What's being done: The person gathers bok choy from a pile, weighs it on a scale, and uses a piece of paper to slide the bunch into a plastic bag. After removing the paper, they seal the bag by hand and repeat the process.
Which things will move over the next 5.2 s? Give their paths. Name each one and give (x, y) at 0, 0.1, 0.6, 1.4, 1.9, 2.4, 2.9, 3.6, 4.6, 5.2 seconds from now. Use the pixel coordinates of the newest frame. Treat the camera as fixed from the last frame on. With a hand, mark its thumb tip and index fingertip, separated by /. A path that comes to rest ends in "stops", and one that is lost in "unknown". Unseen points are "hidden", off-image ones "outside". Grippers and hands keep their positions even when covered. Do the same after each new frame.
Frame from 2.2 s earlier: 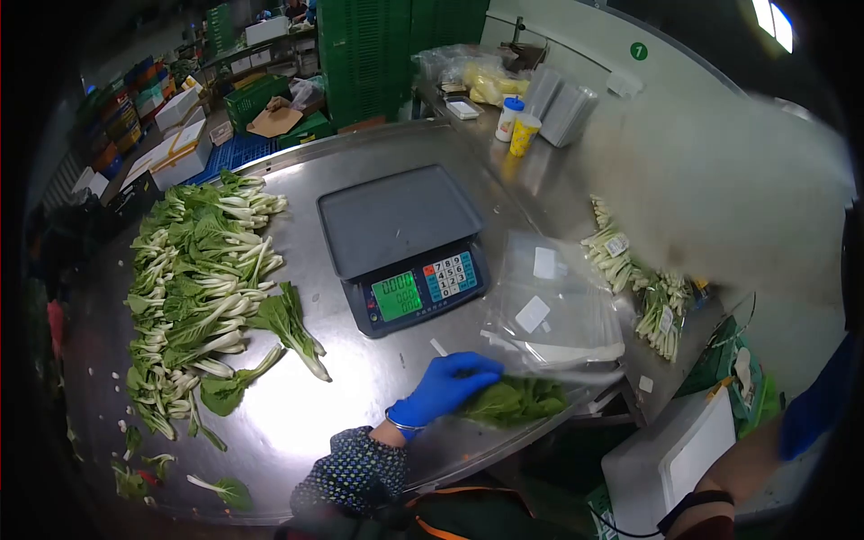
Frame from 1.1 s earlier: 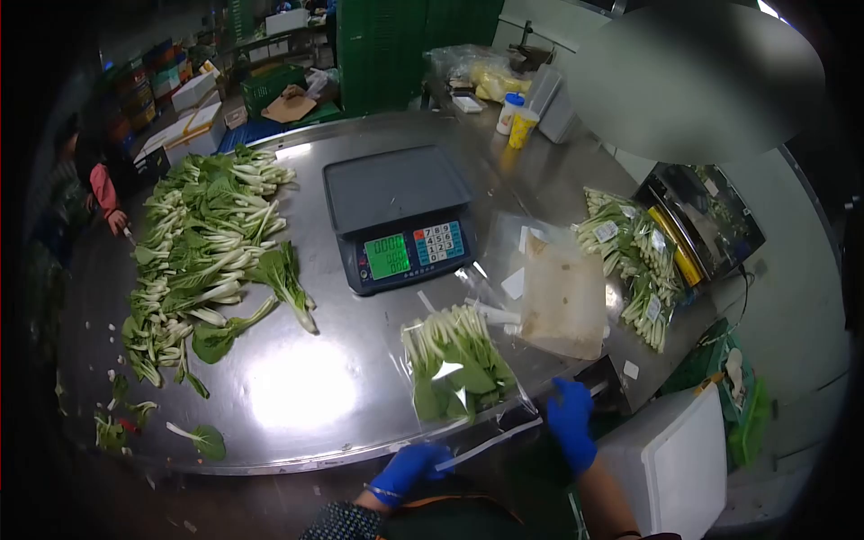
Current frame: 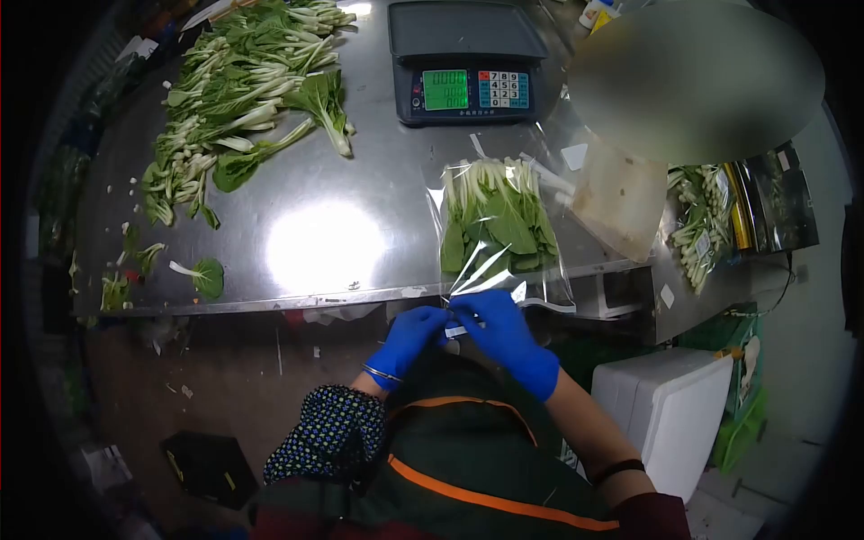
clear bag of bok choy: (497, 224) (499, 224) (490, 234) (491, 235) (487, 240) (479, 232) (480, 215) (455, 271) hidden (668, 136)
white adhesive backing strip: (537, 304) (534, 306) (486, 317) (514, 318) (511, 329) hidden hidden (490, 201) stops
left hand: (445, 314)/(450, 324) (442, 315)/(449, 321) (432, 323)/(432, 327) (426, 322)/(433, 323) (420, 321)/(429, 330) (411, 311)/(430, 293) (384, 105)/(399, 110) (385, 283)/(377, 288) unknown
right hand: (463, 314)/(458, 303) (453, 331)/(447, 318) (536, 414)/(530, 407) (431, 335)/(421, 326) (493, 402)/(501, 393) (561, 306)/(564, 285) (614, 156)/(607, 154) (521, 288)/(523, 294) unknown

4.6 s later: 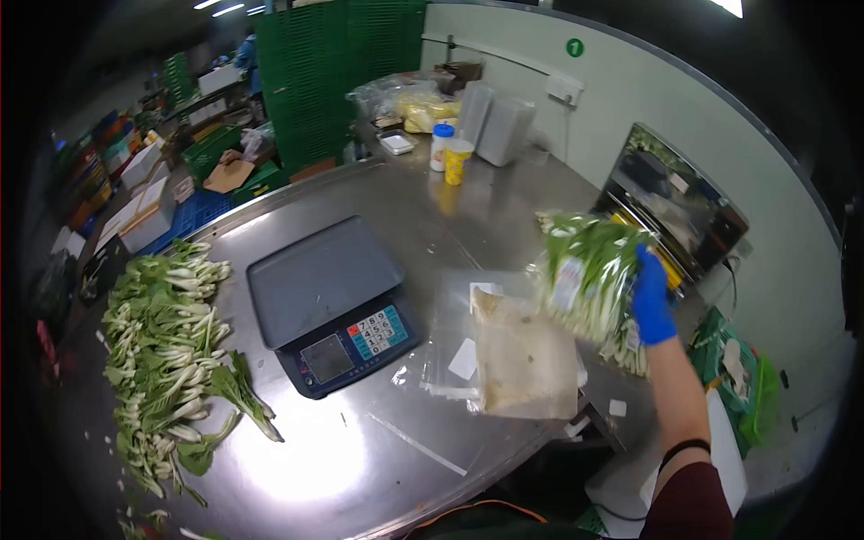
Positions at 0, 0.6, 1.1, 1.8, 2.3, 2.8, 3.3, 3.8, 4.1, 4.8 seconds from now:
bunch of bok choy: hidden hidden (127, 422) (144, 409) (154, 400) (165, 388) (298, 261) (294, 277) (294, 277) (286, 276)
small leafy head of bok choy: (243, 393) (243, 393) (238, 389) (174, 433) hidden hidden hidden hidden hidden hidden

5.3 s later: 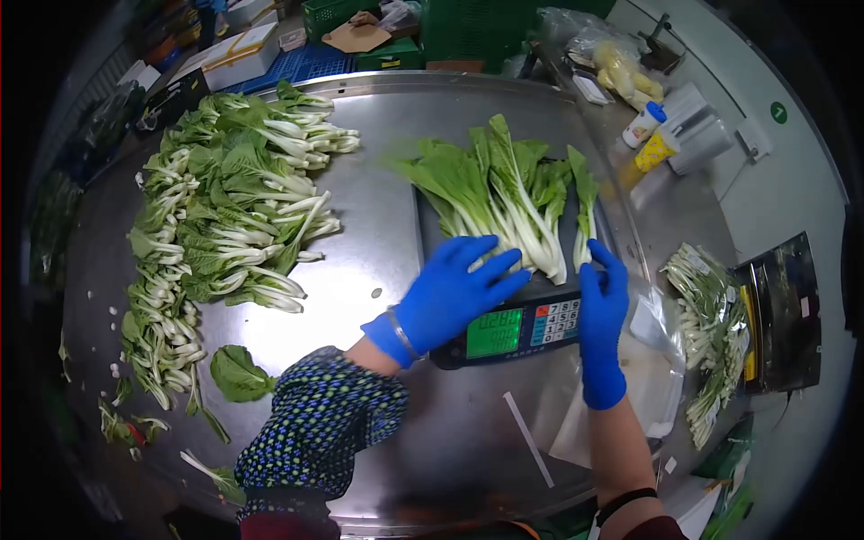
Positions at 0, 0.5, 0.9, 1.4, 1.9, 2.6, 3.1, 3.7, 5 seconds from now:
stained beige paper sheet: (624, 402) (624, 402) (624, 402) (624, 402) (615, 438) (560, 447) (649, 444) (568, 528) (556, 427)
bunch of bok choy: (499, 202) (505, 208) (537, 203) (614, 383) (609, 435) (568, 445) (648, 457) (565, 539) (556, 451)
clear plastic bag with label: hidden hidden hidden hidden (624, 383) (624, 383) (585, 396) (547, 409) (560, 415)
left hand: (472, 300)/(517, 277) (498, 235)/(463, 204) (546, 203)/(535, 196) (615, 391)/(599, 364) (604, 413)/(620, 395) (556, 452)/(499, 425) (547, 468)/(558, 436) (545, 460)/(547, 454) (549, 459)/(534, 451)
right hand: (585, 268)/(599, 243) (567, 216)/(574, 215) (576, 226)/(567, 202) (631, 408)/(638, 398) (601, 473)/(595, 478) (577, 441)/(578, 406) (650, 476)/(686, 430) outside/(606, 535) (591, 457)/(595, 449)

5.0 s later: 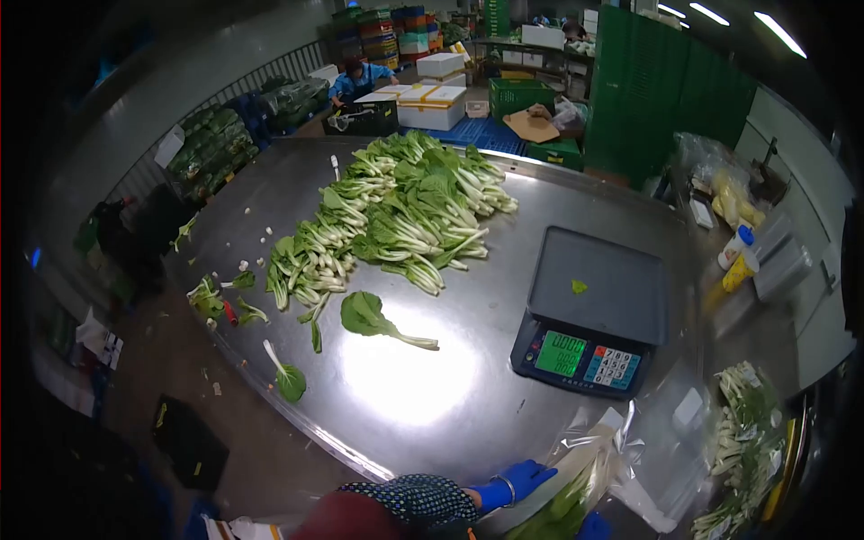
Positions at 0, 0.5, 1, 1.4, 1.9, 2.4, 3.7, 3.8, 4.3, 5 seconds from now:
stained beige paper sheet: (574, 486) (587, 487) (627, 497) (578, 505) (720, 437) (669, 452) stops
bunch of bok choy: (563, 505) (595, 487) (621, 475) (590, 478) (574, 460) (559, 449) (549, 464) (549, 464) (575, 477) (545, 403)
clear plastic bag with label: (583, 466) (595, 469) (603, 466) (585, 481) (560, 467) (546, 457) (541, 475) (541, 475) (571, 484) (541, 402)
white adhesive backing strip: hidden hidden hidden hidden (514, 498) (499, 490) outside outside hidden hidden
left hand: (558, 471)/(549, 469) (564, 461)/(591, 438) (566, 484)/(605, 389) (564, 485)/(598, 415) (474, 504)/(491, 498) (489, 445)/(481, 442) (451, 471)/(456, 471) (451, 466)/(471, 462) (513, 446)/(524, 445) (458, 353)/(480, 366)
right hand: (591, 511)/(597, 510) (628, 515)/(621, 514) (659, 520)/(671, 507) outside/(658, 535) (666, 499)/(689, 481) (536, 516)/(568, 506) outside outside outside (596, 455)/(631, 424)

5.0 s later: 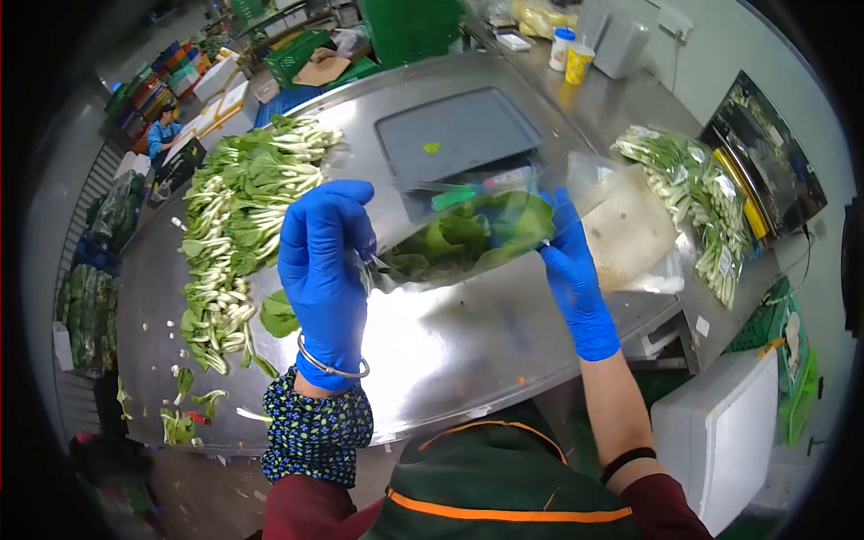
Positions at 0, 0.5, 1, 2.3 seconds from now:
bunch of bok choy: (466, 238) (481, 312) (501, 279) (446, 272)
clear plastic bag with label: (459, 236) (480, 290) (499, 262) (446, 269)
left hand: (321, 207)/(352, 208) (316, 215)/(346, 213) (320, 205)/(353, 191) (279, 209)/(308, 186)
right hand: (548, 243)/(556, 200) (639, 247)/(626, 247) (624, 266)/(610, 236) (563, 229)/(541, 204)

